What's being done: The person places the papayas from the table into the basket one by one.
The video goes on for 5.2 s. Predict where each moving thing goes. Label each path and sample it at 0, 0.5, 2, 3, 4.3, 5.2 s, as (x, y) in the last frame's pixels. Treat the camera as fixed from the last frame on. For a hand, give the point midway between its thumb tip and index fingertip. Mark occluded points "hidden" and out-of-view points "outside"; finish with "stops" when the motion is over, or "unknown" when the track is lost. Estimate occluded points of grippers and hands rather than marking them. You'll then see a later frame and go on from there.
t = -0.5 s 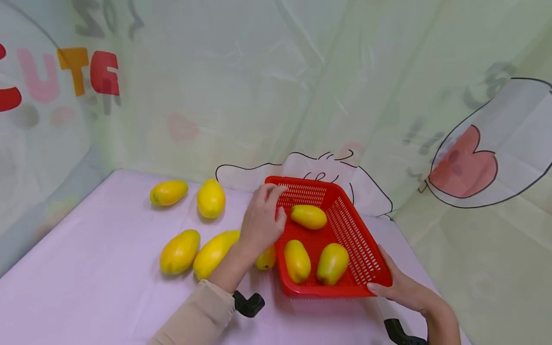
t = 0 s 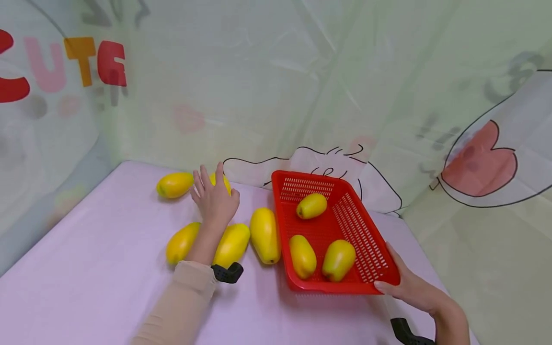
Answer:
large yellow papaya: (219, 189) (219, 189) (220, 192) (218, 192) (216, 170) (220, 158)
left hand: (241, 175) (239, 190) (240, 193) (238, 191) (236, 176) (242, 168)

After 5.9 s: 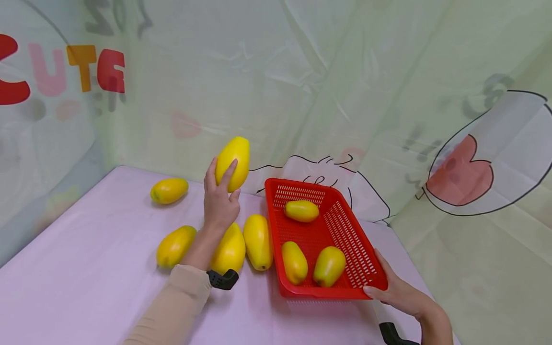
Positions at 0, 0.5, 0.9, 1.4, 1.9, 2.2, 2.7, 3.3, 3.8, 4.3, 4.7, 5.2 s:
large yellow papaya: (233, 164) (247, 167) (260, 172) (276, 176) (287, 187) (295, 193) (288, 213) (290, 233) (316, 264) stops
small yellow papaya: (295, 263) (295, 263) (295, 263) (295, 263) (295, 263) (295, 263) (295, 263) (295, 263) (295, 263) (289, 236) stops
greenish yellow papaya: (329, 266) (329, 266) (329, 266) (329, 266) (329, 266) (329, 266) (329, 266) (329, 266) (329, 266) (338, 259) stops
left hand: (250, 174) (263, 180) (274, 184) (286, 192) unknown

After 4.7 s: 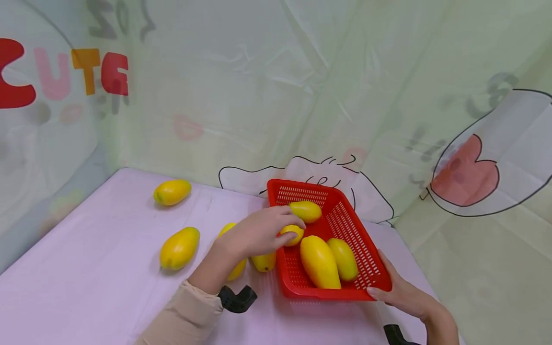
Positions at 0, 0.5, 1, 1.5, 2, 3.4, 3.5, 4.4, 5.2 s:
golden yellow papaya: (172, 193) (172, 193) (172, 193) (172, 193) (171, 196) (171, 186) (169, 184) (161, 180) (197, 175)
left hand: (312, 233) (291, 208) (236, 169) (203, 169) (200, 188) (186, 185) (183, 183) (165, 173) (203, 170)

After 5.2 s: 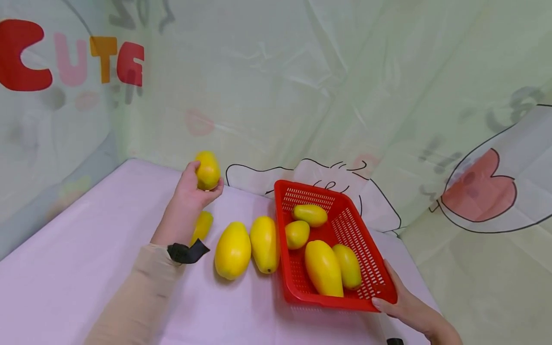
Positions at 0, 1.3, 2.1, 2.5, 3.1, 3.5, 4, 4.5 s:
golden yellow papaya: (206, 171) (285, 187) (305, 226) (308, 249) (311, 271) (310, 274) (303, 268) (302, 265)
left hand: (211, 166) (288, 179) (323, 213) (333, 245) (330, 279) (329, 283) (335, 303) (333, 302)

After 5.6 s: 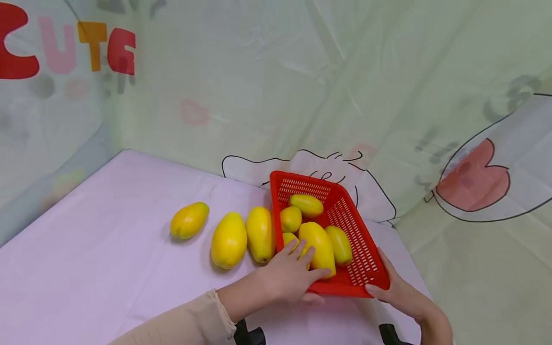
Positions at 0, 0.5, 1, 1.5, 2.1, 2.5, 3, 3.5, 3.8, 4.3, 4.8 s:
yellow papaya with green tip: (190, 220) (190, 220) (190, 220) (190, 220) (190, 220) (192, 222) (193, 224) (195, 225) (196, 226) (195, 221) (203, 194)
left hand: (341, 286) (336, 233) (280, 176) (244, 179) (229, 203) (221, 215) (221, 217) (222, 220) (222, 221) (223, 216) (224, 186)

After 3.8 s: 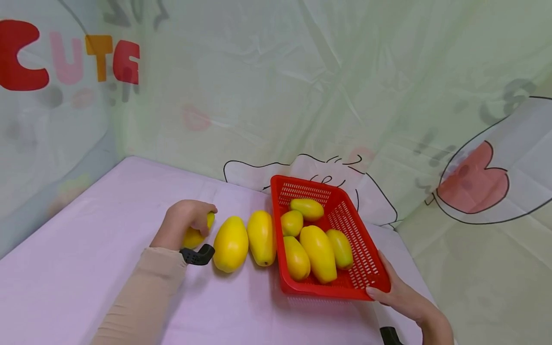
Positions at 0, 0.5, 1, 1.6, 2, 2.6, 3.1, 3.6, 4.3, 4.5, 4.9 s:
yellow papaya with green tip: (198, 229) (197, 224) (205, 198) (217, 174) (233, 173) (248, 169) (270, 180) (284, 195) (298, 220) (305, 232) (309, 244)
left hand: (224, 225) (224, 219) (225, 190) (233, 173) (244, 169) (257, 162) (279, 172) (301, 187) (319, 222) (324, 235) (329, 248)

